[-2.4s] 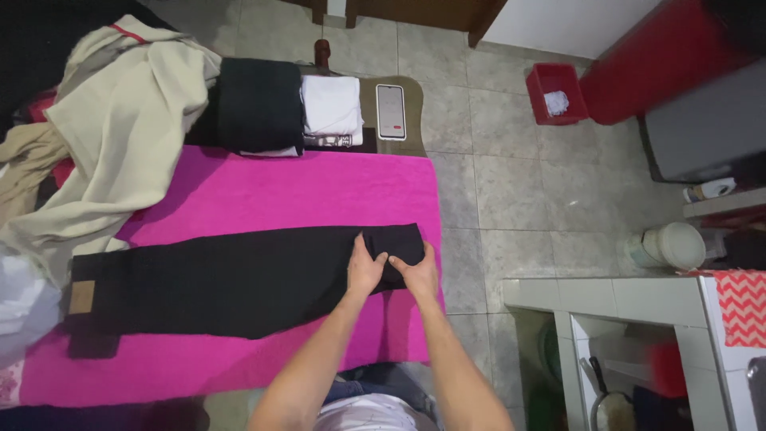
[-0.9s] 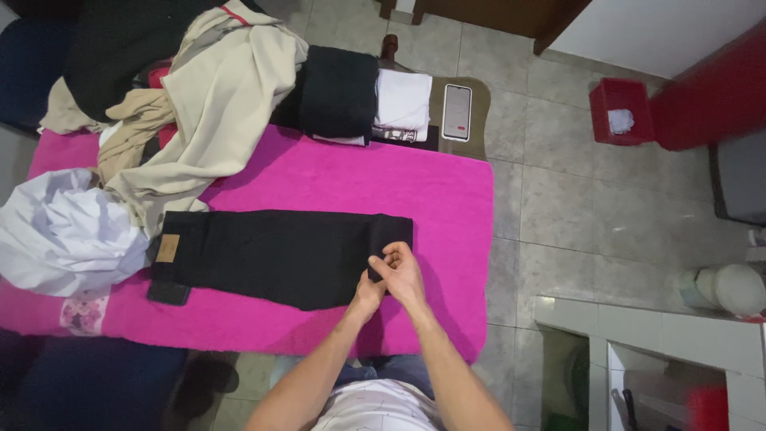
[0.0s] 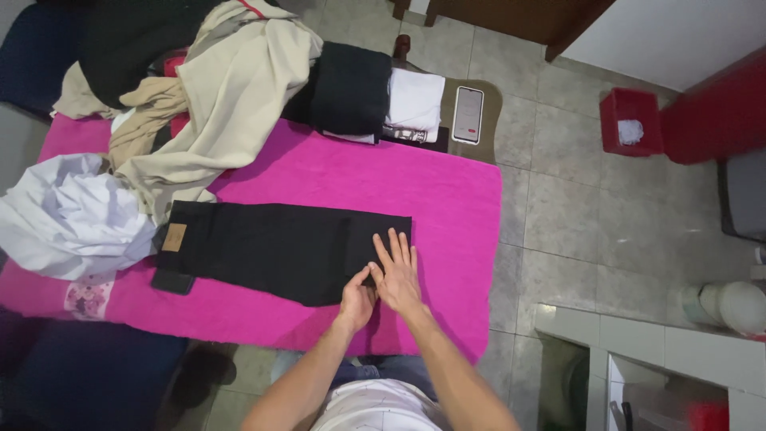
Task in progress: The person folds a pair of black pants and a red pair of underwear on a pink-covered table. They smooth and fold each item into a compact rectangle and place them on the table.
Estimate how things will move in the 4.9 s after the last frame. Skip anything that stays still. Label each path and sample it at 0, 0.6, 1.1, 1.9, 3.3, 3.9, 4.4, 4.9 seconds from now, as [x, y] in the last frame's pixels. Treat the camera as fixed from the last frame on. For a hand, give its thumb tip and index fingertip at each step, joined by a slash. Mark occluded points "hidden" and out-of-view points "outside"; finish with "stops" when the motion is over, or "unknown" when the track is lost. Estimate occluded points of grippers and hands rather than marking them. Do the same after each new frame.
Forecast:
black pants: [290, 251] [282, 251] [290, 250] [281, 247] [286, 249] [257, 249] stops
left hand: [367, 265]/[379, 262] [350, 275]/[359, 283] [311, 254]/[302, 232] [326, 264]/[322, 238] [364, 310]/[360, 255] [317, 283]/[320, 282] [311, 293]/[313, 290] [239, 277]/[229, 285]
right hand: [372, 264]/[374, 236] [348, 269]/[354, 234] [345, 269]/[353, 235] [327, 263]/[334, 231] [374, 257]/[410, 238] [299, 262]/[298, 243] [265, 271]/[273, 238] [268, 276]/[277, 240]

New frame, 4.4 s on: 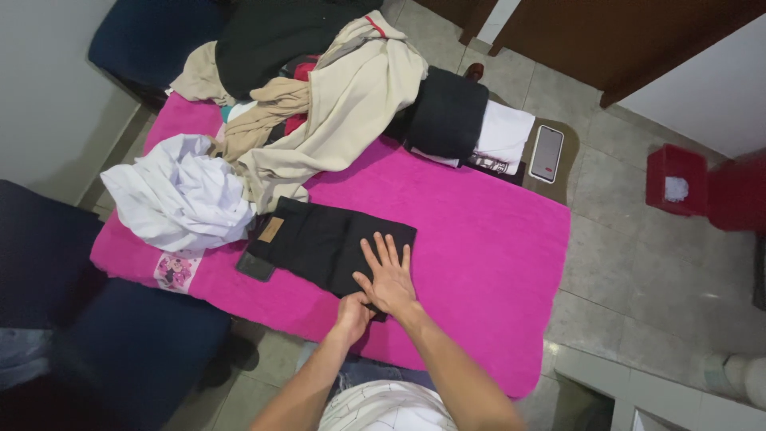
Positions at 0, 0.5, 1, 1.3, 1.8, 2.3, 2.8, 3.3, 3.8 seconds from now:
black pants: [335, 249] [334, 251] [341, 251] [376, 246] [379, 252] [379, 257] [377, 249] [390, 254] [403, 275]
left hand: [371, 298]/[372, 295] [315, 272]/[300, 278] [318, 248]/[297, 240] [362, 273]/[347, 240] [383, 297]/[387, 283] [386, 317]/[386, 279] [372, 282]/[379, 249] [358, 237]/[356, 234] [364, 252]/[361, 252]
right hand: [354, 273]/[362, 242] [354, 277]/[363, 244] [356, 278]/[365, 245] [362, 284]/[369, 250] [385, 287]/[386, 254] [398, 288]/[404, 258] [412, 271]/[415, 246] [412, 249]/[442, 222] [434, 261]/[446, 257]

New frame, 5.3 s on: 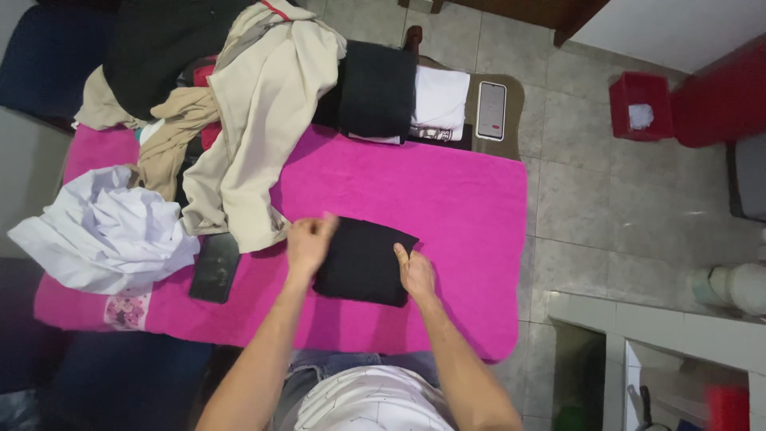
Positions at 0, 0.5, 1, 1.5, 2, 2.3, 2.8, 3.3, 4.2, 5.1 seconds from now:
black pants: [364, 261] [364, 257] [356, 257] [357, 269] [404, 267] [451, 273] [463, 266] [495, 216] [504, 186] [501, 189]
left hand: [328, 218]/[321, 229] [347, 233]/[343, 216] [344, 224]/[341, 207] [332, 285]/[330, 299] [391, 267]/[379, 253] [430, 262]/[422, 256] [446, 257]/[438, 253] [486, 197]/[469, 200] [492, 185]/[487, 159] [467, 219]/[461, 191]
right hand: [401, 244]/[407, 269] [382, 241]/[395, 216] [360, 242]/[372, 220] [362, 245]/[372, 234] [425, 252]/[416, 256] [469, 236]/[484, 209] [486, 206]/[483, 218] [517, 185]/[516, 179] [501, 176]/[510, 157] [495, 187]/[505, 166]

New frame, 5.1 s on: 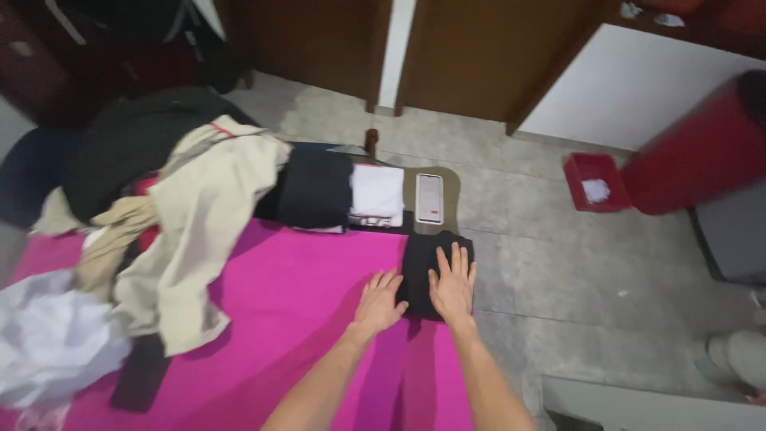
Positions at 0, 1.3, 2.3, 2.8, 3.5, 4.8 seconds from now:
cream garment with red trim: [194, 221] [186, 223] [172, 277] [164, 297] [7, 304] outside
red underwear with dark waistband: [145, 188] [145, 188] [145, 188] [145, 188] [145, 188] [108, 253]
left hand: [407, 305]/[401, 277] [186, 260]/[153, 241] [200, 357]/[205, 346] [176, 306]/[186, 302] [72, 274]/[55, 275] [158, 279]/[160, 270]
right hand: [430, 271]/[438, 251] [203, 326]/[204, 321] [227, 307]/[230, 302] [200, 362]/[194, 364] [207, 263]/[216, 249] [192, 268]/[186, 264]

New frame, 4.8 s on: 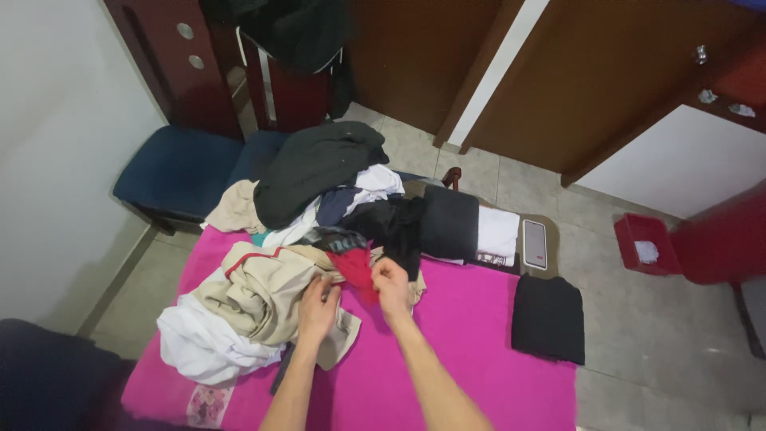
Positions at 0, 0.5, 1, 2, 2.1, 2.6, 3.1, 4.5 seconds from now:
cream garment with red trim: [269, 293] [283, 303] [294, 310] stops
red underwear with dark waistband: [354, 265] [438, 357] [516, 417] outside outside outside outside [487, 417]
left hand: [339, 286]/[333, 278] [349, 290]/[332, 278] [445, 354]/[455, 348] [514, 411]/[526, 387] [518, 405]/[511, 389] [476, 395]/[502, 366] [438, 364]/[457, 361] outside
right hand: [375, 282]/[373, 279] [449, 362]/[454, 349] outside/[488, 421] [529, 409]/[523, 398] [540, 404]/[536, 392] [563, 411]/[565, 402] [565, 390]/[569, 378] outside

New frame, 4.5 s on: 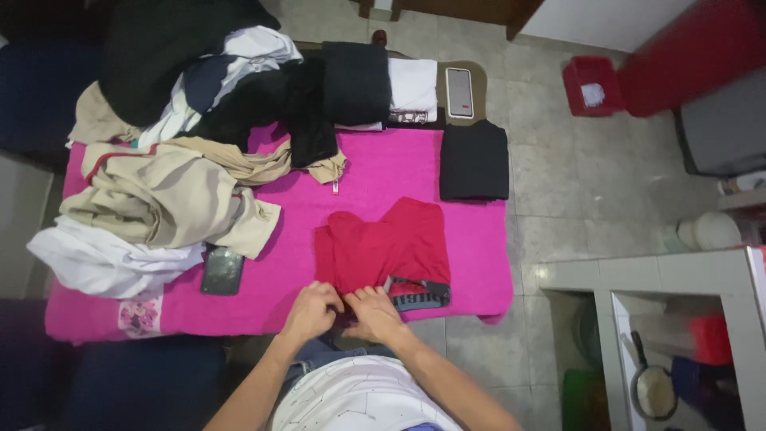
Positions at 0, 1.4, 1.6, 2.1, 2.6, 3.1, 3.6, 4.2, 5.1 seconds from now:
red underwear with dark waistband: [383, 254] [388, 258] [382, 256] [371, 259] [371, 252] [405, 248] [384, 261] [412, 269] [397, 245]
left hand: [334, 311]/[340, 310] [344, 238]/[337, 231] [323, 234]/[307, 230] [331, 275]/[293, 261] [334, 307]/[343, 290] [340, 251]/[340, 239] [301, 259]/[300, 268] [393, 288]/[394, 256] [320, 253]/[306, 250]
right hand: [347, 334]/[347, 300] [361, 321]/[364, 316] [362, 327]/[363, 318] [409, 295]/[419, 275] [425, 290]/[420, 284] [476, 230]/[474, 221] [480, 246]/[474, 246] [450, 260]/[448, 251] [482, 252]/[487, 248]

